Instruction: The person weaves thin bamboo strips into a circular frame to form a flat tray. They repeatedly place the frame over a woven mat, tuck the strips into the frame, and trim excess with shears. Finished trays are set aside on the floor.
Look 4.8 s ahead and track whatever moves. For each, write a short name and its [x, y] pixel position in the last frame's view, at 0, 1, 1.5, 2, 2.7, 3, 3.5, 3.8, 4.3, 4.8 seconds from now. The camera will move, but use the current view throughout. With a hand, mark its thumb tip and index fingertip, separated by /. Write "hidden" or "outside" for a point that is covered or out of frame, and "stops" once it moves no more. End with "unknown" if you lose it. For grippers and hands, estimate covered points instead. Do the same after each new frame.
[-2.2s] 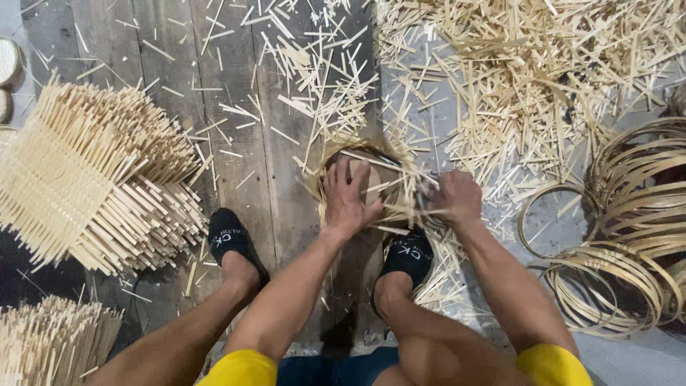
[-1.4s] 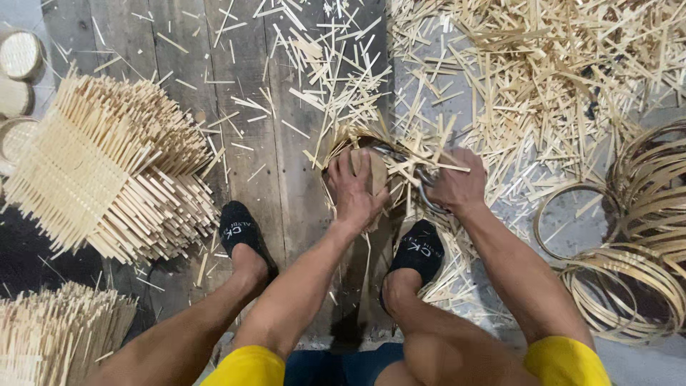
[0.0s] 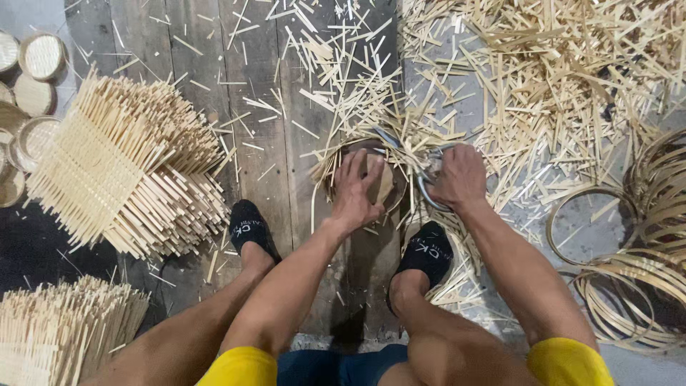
large metal shears: [416, 166] [433, 175] [434, 176] [430, 177] [433, 176] [419, 169] [487, 149] stops
round wooden mold: [370, 179] [371, 188] [366, 184] [366, 188] [365, 190] [375, 195] stops
round woven bamboo tray: [368, 177] [368, 184] [365, 182] [367, 185] [364, 186] [371, 191] [369, 189] [372, 195] [372, 195] [363, 197]
left hand: [379, 210]/[382, 158] [379, 214]/[373, 162] [381, 213]/[382, 166] [373, 222]/[389, 181] [362, 222]/[388, 185] [362, 229]/[393, 194] [373, 174]/[365, 144] [389, 176]/[386, 159] [393, 176]/[390, 160] [347, 170]/[335, 170]
right hand: [434, 177]/[456, 165] [452, 177]/[462, 186] [445, 188]/[458, 183] [443, 178]/[457, 180] [450, 179]/[460, 174] [432, 183]/[454, 176] [481, 183]/[518, 162] [399, 197]/[406, 190] [402, 192]/[407, 195] [400, 189]/[403, 184]

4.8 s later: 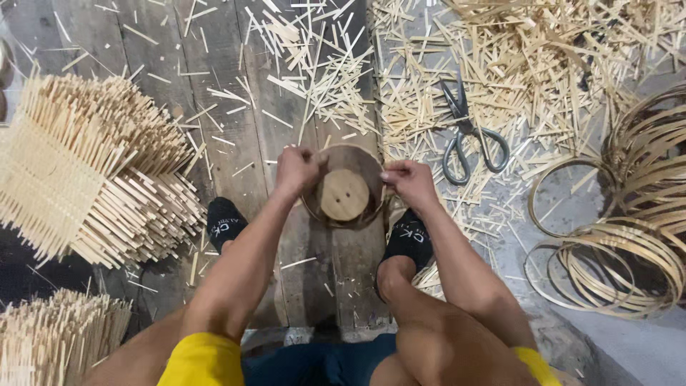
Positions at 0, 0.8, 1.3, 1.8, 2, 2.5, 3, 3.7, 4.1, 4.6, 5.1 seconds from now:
round wooden mold: [345, 192] [345, 192] [345, 192] [342, 194] [327, 197] [328, 196] [333, 190] [341, 185] [318, 173] [321, 174] [324, 172]
round woven bamboo tray: [344, 186] [351, 194] [337, 199] [343, 171] [338, 174] [337, 172] [338, 172] [344, 163] [310, 157] [303, 166] [309, 165]
left hand: [326, 159]/[313, 159] [361, 168]/[360, 156] [334, 163]/[331, 160] [328, 183]/[322, 163] [340, 179]/[347, 160] [323, 172]/[322, 157] [340, 173]/[339, 159] [341, 185]/[340, 157] [301, 163]/[297, 145] [306, 161]/[299, 145] [322, 157]/[315, 151]
right hand: [382, 174]/[384, 169] [374, 180]/[381, 179] [380, 188]/[381, 186] [383, 182]/[385, 163] [369, 186]/[370, 171] [370, 178]/[372, 159] [366, 174]/[364, 166] [333, 196]/[355, 166] [309, 194]/[342, 167] [312, 184]/[335, 172] [310, 189]/[340, 174]

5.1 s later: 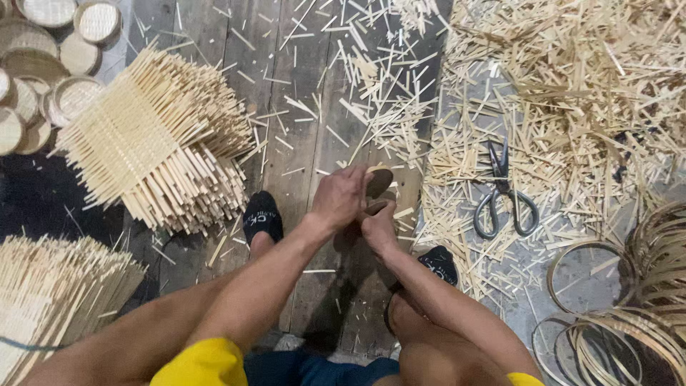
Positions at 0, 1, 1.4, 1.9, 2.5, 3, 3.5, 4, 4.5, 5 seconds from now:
round wooden mold: [376, 191] [377, 193] [446, 218] [462, 240] [402, 209] [372, 192] [372, 192] hidden hidden hidden
round woven bamboo tray: [372, 179] [375, 183] [338, 191] [341, 206] outside stops
woven bamboo mat: [126, 131] [126, 131] [126, 131] [126, 131] [126, 131] [122, 139] [80, 118] [363, 193] stops
left hand: [372, 179]/[366, 172] [369, 168]/[369, 170] [307, 156]/[312, 169] [317, 190]/[321, 194] [371, 194]/[371, 187] [192, 151]/[165, 157] [108, 121]/[113, 126] [395, 269]/[388, 256] [327, 189]/[320, 179] [352, 242]/[375, 195]
right hand: [350, 205]/[377, 200] [360, 202]/[369, 195] [470, 229]/[448, 207] [475, 251]/[466, 233] [441, 220]/[424, 206] [398, 205]/[394, 208] [428, 208]/[419, 212] [409, 204]/[412, 191] [405, 199]/[410, 189] [401, 199]/[407, 190]

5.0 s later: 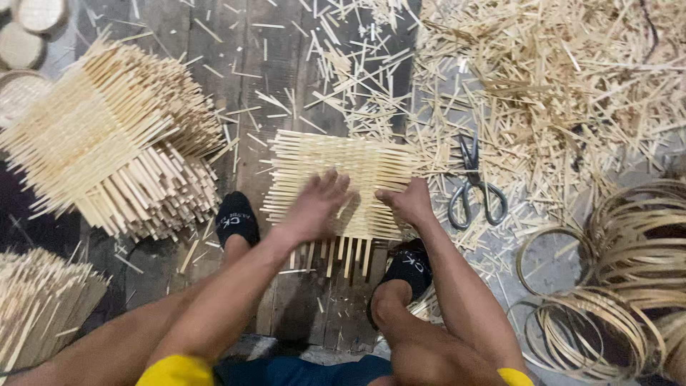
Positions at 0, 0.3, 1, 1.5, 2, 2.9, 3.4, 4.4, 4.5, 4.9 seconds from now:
thin bamboo hoop: [554, 262] [554, 262] [542, 215] [463, 253] [408, 348] [332, 254] [345, 257] [331, 192] stops
thin bamboo hoop: hidden hidden hidden hidden [403, 251] [501, 228] stops
left hand: [331, 239]/[353, 191] [328, 218]/[355, 195] [338, 231]/[350, 187] [396, 141]/[417, 150] [377, 172]/[399, 223] [288, 131]/[304, 141] [312, 144]/[299, 169] [303, 173]/[297, 167] stops
right hand: [378, 194]/[384, 184] [438, 189]/[443, 185] [513, 248]/[511, 240] [484, 287]/[477, 262] [400, 235]/[400, 231] [350, 263]/[361, 245] [417, 175]/[431, 203] [381, 185]/[387, 182] stops

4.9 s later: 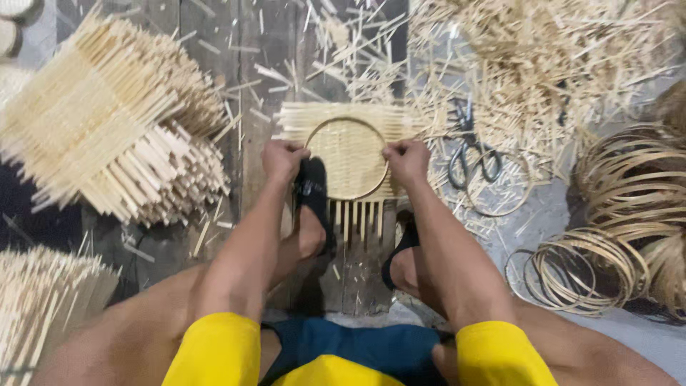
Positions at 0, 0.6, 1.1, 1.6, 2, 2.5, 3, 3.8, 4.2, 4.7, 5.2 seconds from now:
woven bamboo mat: [347, 157] [347, 157] [355, 156] [355, 155] [356, 154] [352, 151] [343, 162] [339, 162] [339, 164] [336, 165] [348, 160]
thin bamboo hoop: [346, 159] [339, 161] [351, 165] [350, 165] [350, 163] [346, 162] [340, 167] [336, 166] [337, 167] [334, 168] [346, 159]
left hand: [311, 148]/[303, 142] [304, 153]/[296, 149] [346, 119]/[344, 114] [345, 121]/[343, 119] [345, 118]/[345, 113] [343, 117]/[346, 111] [342, 114]/[333, 122] [345, 112]/[331, 123] [311, 126]/[301, 126] [309, 125]/[308, 140] [358, 137]/[341, 113]
right hand: [383, 149]/[388, 146] [379, 146]/[382, 144] [317, 205]/[325, 170] [318, 205]/[322, 170] [320, 201]/[321, 173] [336, 186]/[328, 177] [349, 121]/[354, 125] [361, 114]/[362, 130] [316, 119]/[325, 112] [318, 121]/[330, 132] [467, 123]/[477, 129]

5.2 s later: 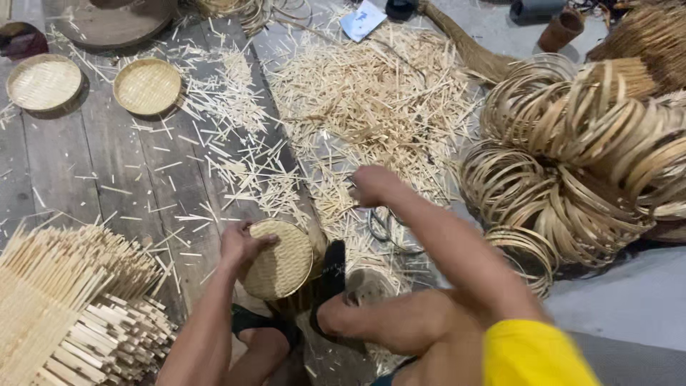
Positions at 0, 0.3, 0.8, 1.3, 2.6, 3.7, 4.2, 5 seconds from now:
large metal shears: [377, 212] [377, 212] [374, 205] [383, 215] [371, 260] [343, 236] [340, 235] [337, 236]
round wooden mold: hidden [270, 231] [287, 260] [290, 252] [312, 245] [311, 245] [302, 251] [306, 254]
woven bamboo mat: [275, 259] [270, 227] [287, 260] [290, 252] [311, 244] [309, 245] [298, 250] [301, 252]
thin bamboo hoop: [275, 259] [269, 225] [285, 260] [288, 252] [310, 244] [309, 245] [298, 250] [301, 252]
thin bamboo hoop: [409, 231] [409, 231] [409, 231] [422, 228] [451, 227] stops
left hand: [277, 238]/[259, 225] [288, 257]/[282, 251] [308, 271]/[280, 240] [313, 257]/[295, 227] [339, 251]/[294, 230] [330, 263]/[300, 223] [315, 281]/[308, 231] [327, 269]/[309, 228]
right hand: [355, 193]/[365, 193] [378, 228]/[383, 218] [380, 232]/[397, 208] [395, 233]/[395, 224] [362, 263]/[368, 251] [361, 236]/[369, 226] [356, 232]/[361, 229] [349, 236]/[359, 221]

